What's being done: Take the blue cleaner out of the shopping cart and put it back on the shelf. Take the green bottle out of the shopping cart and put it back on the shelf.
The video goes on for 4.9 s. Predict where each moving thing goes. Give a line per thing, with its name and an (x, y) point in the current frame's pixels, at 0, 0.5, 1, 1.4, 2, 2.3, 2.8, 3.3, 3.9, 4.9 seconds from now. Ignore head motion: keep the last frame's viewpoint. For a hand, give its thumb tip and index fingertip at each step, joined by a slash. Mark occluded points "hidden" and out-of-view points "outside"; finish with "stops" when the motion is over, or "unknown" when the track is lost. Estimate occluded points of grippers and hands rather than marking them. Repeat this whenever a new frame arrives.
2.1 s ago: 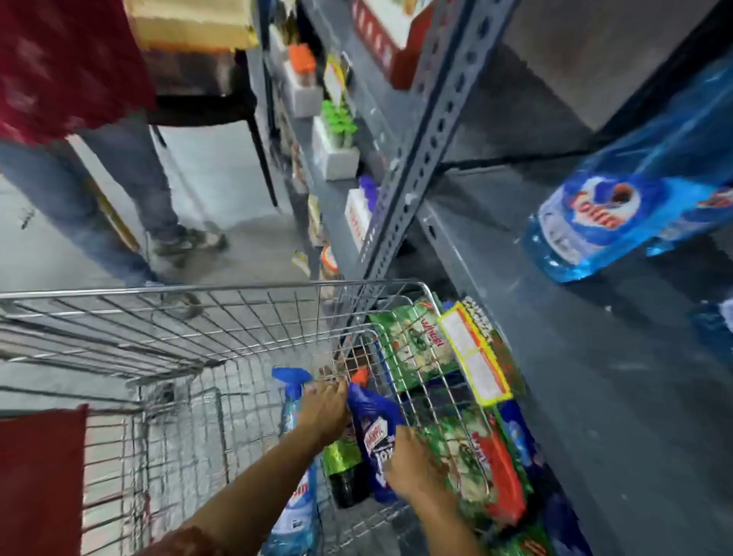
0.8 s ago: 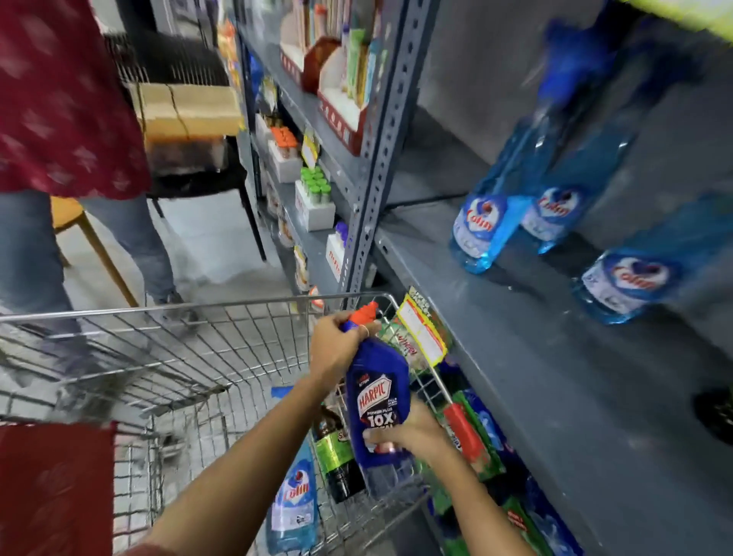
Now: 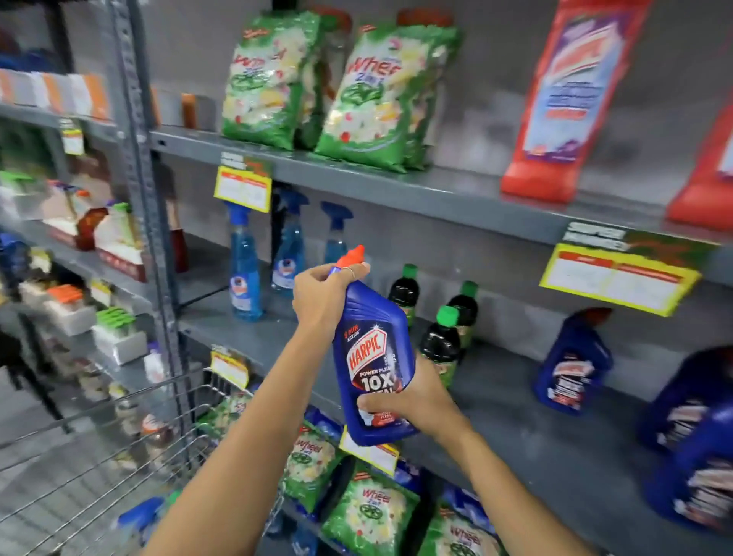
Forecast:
blue Harpic cleaner bottle: (372, 358) (525, 407) (584, 413) (590, 412) (584, 411) stops
dark Sunny bottle with green cap: (195, 505) (195, 505) (195, 505) (195, 505) (195, 505) (195, 505) (195, 505) (208, 520) (196, 498) (281, 360)
left hand: (379, 269)/(367, 281) (556, 341)/(536, 345) (623, 371)/(613, 353) (627, 375)/(604, 358) (400, 377)/(397, 381) (283, 392)/(279, 397) (181, 458)/(180, 457) (189, 485)/(179, 508) (183, 457)/(183, 457) (279, 289)/(288, 289)
right hand: (365, 410)/(377, 364) (502, 442)/(533, 409) (553, 443)/(597, 427) (568, 447)/(607, 436) (436, 448)/(442, 445) (322, 439)/(326, 433) (217, 447)/(217, 447) (212, 514)/(217, 512) (183, 528)/(191, 516) (275, 416)/(266, 389)

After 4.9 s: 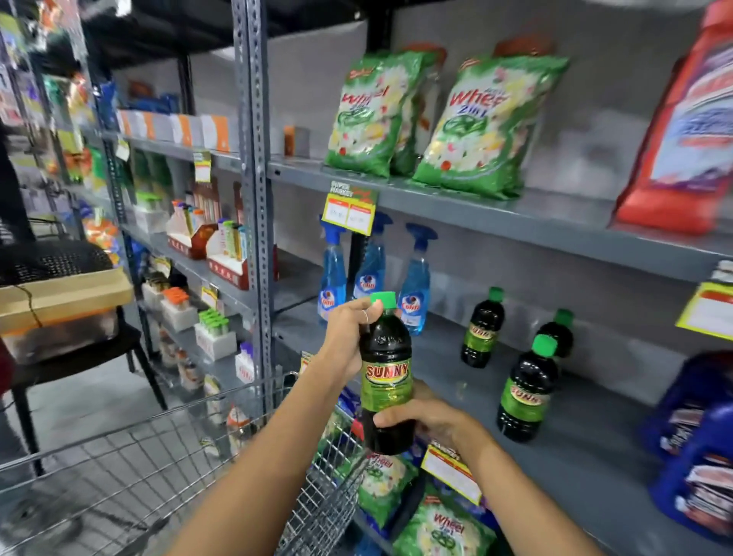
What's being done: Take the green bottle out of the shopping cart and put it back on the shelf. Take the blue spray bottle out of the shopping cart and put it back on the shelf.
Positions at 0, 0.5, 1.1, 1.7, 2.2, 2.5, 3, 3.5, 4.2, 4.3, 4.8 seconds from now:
dark Sunny bottle with green cap: (386, 376) (439, 378) (465, 365) stops
blue Colin spray bottle: (254, 535) (254, 535) (254, 535) (254, 535) (254, 535) (254, 535) (252, 552) outside (265, 455) (270, 435) (353, 353)
left hand: (384, 309)/(393, 309) (441, 323)/(456, 313) (475, 332)/(486, 320) (467, 335)/(475, 320) (320, 387)/(329, 377) (246, 441)/(250, 434) (232, 517)/(231, 520) (246, 515)/(242, 539) (260, 416)/(256, 429) (271, 393)/(262, 409) (349, 293)/(326, 319)
right hand: (379, 429)/(371, 402) (417, 417)/(436, 377) (443, 387)/(468, 367) (447, 390)/(473, 380) (338, 420)/(341, 416) (280, 472)/(278, 468) outside/(263, 552) outside (266, 499)/(270, 490) (271, 480)/(271, 468) (348, 403)/(346, 383)

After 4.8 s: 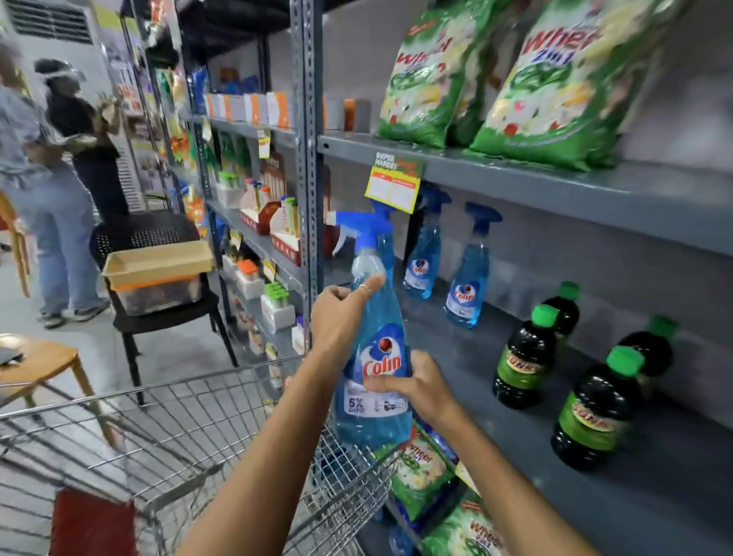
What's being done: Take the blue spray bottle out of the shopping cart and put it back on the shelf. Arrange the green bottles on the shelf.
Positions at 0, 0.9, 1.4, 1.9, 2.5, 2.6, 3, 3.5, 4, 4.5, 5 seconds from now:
blue Colin spray bottle: (373, 342) (417, 309) (427, 293) (429, 302) (428, 302) (428, 302) (419, 304) stops
left hand: (380, 275)/(353, 302) (424, 287)/(406, 286) (430, 276)/(423, 273) (390, 305)/(369, 287) (395, 304)/(375, 282) (395, 304)/(376, 285) (397, 320)/(384, 316) (480, 380)/(487, 365) (526, 400)/(508, 375) (522, 406)/(508, 377) (517, 411)/(506, 378)
right hand: (365, 395)/(368, 372) (401, 342)/(424, 336) (410, 323)/(436, 313) (416, 341)/(429, 338) (415, 337)/(429, 336) (415, 337)/(430, 335) (431, 347)/(442, 339) (543, 409)/(546, 419) (554, 435)/(616, 443) (557, 431)/(615, 427) (553, 430)/(617, 427)

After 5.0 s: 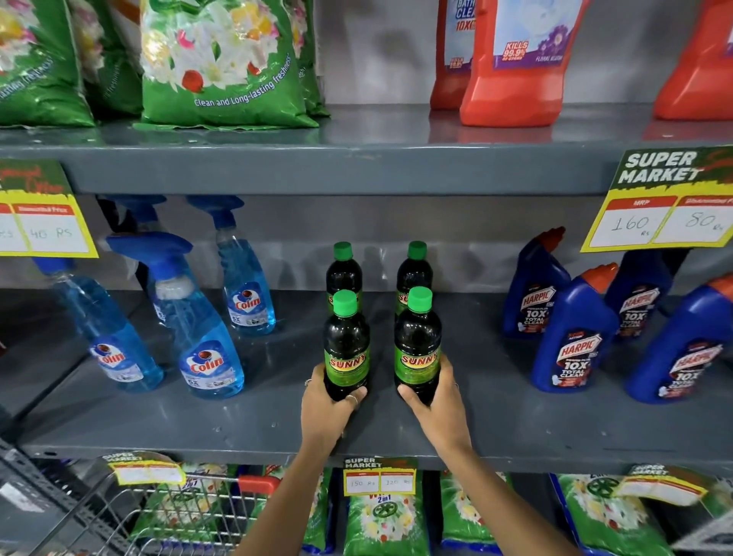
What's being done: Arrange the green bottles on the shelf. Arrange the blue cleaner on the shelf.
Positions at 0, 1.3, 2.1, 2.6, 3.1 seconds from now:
blue Harpic cleaner bottle: (575, 335) (594, 339) (575, 333) (585, 339) (586, 340)
blue Harpic cleaner bottle: (685, 344) outside outside outside outside
left hand: (363, 391)/(337, 364) (606, 403)/(563, 370) (606, 377)/(528, 353) (616, 386)/(535, 359) (623, 388)/(533, 361)
right hand: (398, 388)/(432, 349) (652, 396)/(704, 388) (637, 391)/(705, 374) (639, 391)/(707, 374) (634, 396)/(703, 377)

